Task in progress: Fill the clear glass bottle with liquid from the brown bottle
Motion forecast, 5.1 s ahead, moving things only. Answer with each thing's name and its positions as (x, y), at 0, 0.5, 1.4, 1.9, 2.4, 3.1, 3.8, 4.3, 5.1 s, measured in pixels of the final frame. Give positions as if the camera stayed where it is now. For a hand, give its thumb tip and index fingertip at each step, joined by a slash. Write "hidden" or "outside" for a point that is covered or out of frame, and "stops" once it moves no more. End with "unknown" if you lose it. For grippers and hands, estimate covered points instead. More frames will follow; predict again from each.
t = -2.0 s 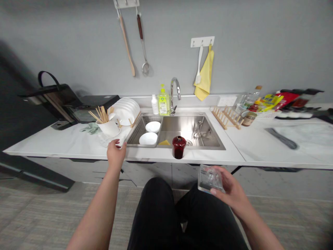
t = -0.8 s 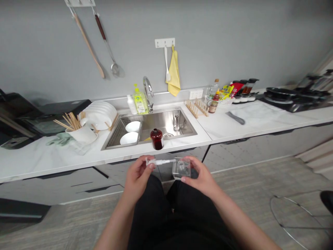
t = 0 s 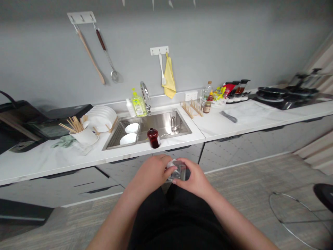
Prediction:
clear square glass bottle: (177, 171) (175, 172) (174, 174) (175, 175) (174, 173) (174, 174) (172, 178) (195, 130) (200, 114)
white pump dispenser top: (171, 165) (169, 169) (168, 170) (167, 173) (165, 169) (167, 170) (167, 171) (191, 130) (197, 115)
left hand: (174, 168)/(171, 168) (167, 173)/(178, 167) (169, 176)/(176, 163) (165, 175)/(179, 167) (164, 173)/(173, 158) (169, 172)/(169, 170) (173, 177)/(172, 174) (127, 141)/(126, 142) (134, 138)/(129, 138)
right hand: (175, 180)/(175, 161) (172, 182)/(173, 163) (171, 183)/(171, 164) (171, 183)/(171, 164) (172, 183)/(171, 164) (170, 184)/(171, 163) (174, 190)/(169, 169) (192, 133)/(200, 128) (194, 118)/(204, 114)

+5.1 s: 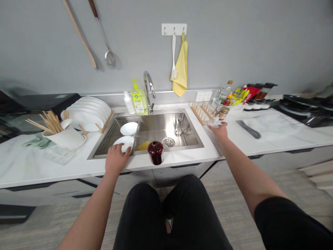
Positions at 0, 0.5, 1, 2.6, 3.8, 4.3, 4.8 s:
clear square glass bottle: (62, 156) (62, 156) (62, 156) (94, 177) (178, 221) (176, 226) (170, 224)
white pump dispenser top: hidden hidden hidden (75, 185) (173, 227) (169, 230) (163, 228)
left hand: (130, 147)/(125, 145) (128, 148)/(124, 146) (127, 148)/(124, 146) (94, 185)/(83, 179) outside/(179, 209) (173, 243)/(171, 202) (167, 240)/(165, 209)
right hand: (208, 127)/(220, 123) (201, 149)/(209, 138) (190, 146)/(192, 140) (177, 152)/(176, 146) outside/(172, 214) outside/(170, 212) outside/(165, 213)

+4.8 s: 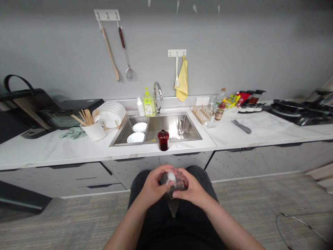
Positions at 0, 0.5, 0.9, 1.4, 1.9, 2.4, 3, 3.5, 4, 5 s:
clear square glass bottle: (175, 184) (177, 181) (177, 181) (179, 178) (179, 178) (178, 180) (176, 175) (173, 172) (180, 167) (183, 169)
white pump dispenser top: (171, 177) (171, 174) (168, 170) (166, 166) (166, 168) (164, 170) (159, 170) (151, 170) (103, 148) (102, 146)
left hand: (174, 182)/(172, 168) (178, 180)/(174, 163) (172, 174)/(170, 165) (169, 169)/(168, 160) (169, 170)/(168, 163) (168, 172)/(167, 166) (163, 169)/(161, 166) (154, 169)/(152, 168) (108, 147)/(102, 148) (107, 144)/(102, 145)
right hand: (171, 198)/(172, 174) (172, 194)/(173, 172) (172, 193)/(174, 173) (172, 189)/(176, 171) (173, 188)/(177, 171) (172, 191)/(175, 172) (171, 185)/(174, 167) (169, 182)/(171, 165) (176, 173)/(178, 161) (180, 176)/(182, 163)

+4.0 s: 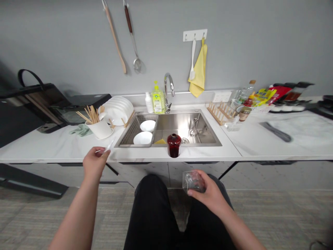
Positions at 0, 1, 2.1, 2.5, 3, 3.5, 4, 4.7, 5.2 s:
clear square glass bottle: (193, 182) (198, 187) (203, 154) (186, 126) (178, 121) stops
brown bottle: (174, 145) (174, 145) (170, 141) (167, 121) (165, 116) (166, 118) stops
left hand: (111, 150)/(105, 150) (112, 145)/(106, 145) (177, 145)/(169, 134) (172, 127)/(166, 118) (169, 121)/(165, 113) (169, 124)/(166, 115) (168, 125)/(167, 115) (166, 124)/(168, 114) (164, 123)/(168, 114)
right hand: (188, 190)/(191, 174) (194, 197)/(197, 178) (198, 162)/(202, 148) (183, 131)/(186, 123) (175, 125)/(178, 120) stops

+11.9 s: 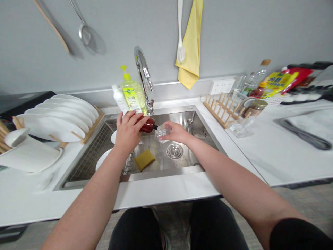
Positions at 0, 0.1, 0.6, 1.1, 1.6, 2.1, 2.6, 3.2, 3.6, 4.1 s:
brown bottle: (144, 124) (143, 124) (143, 123) (143, 121) (143, 120) (143, 119) (141, 118) (142, 115) stops
left hand: (139, 129)/(150, 117) (139, 128)/(149, 117) (139, 128)/(150, 117) (138, 126)/(150, 116) (138, 125)/(152, 116) (137, 126)/(153, 115) (135, 124)/(151, 115) (134, 120)/(154, 113) stops

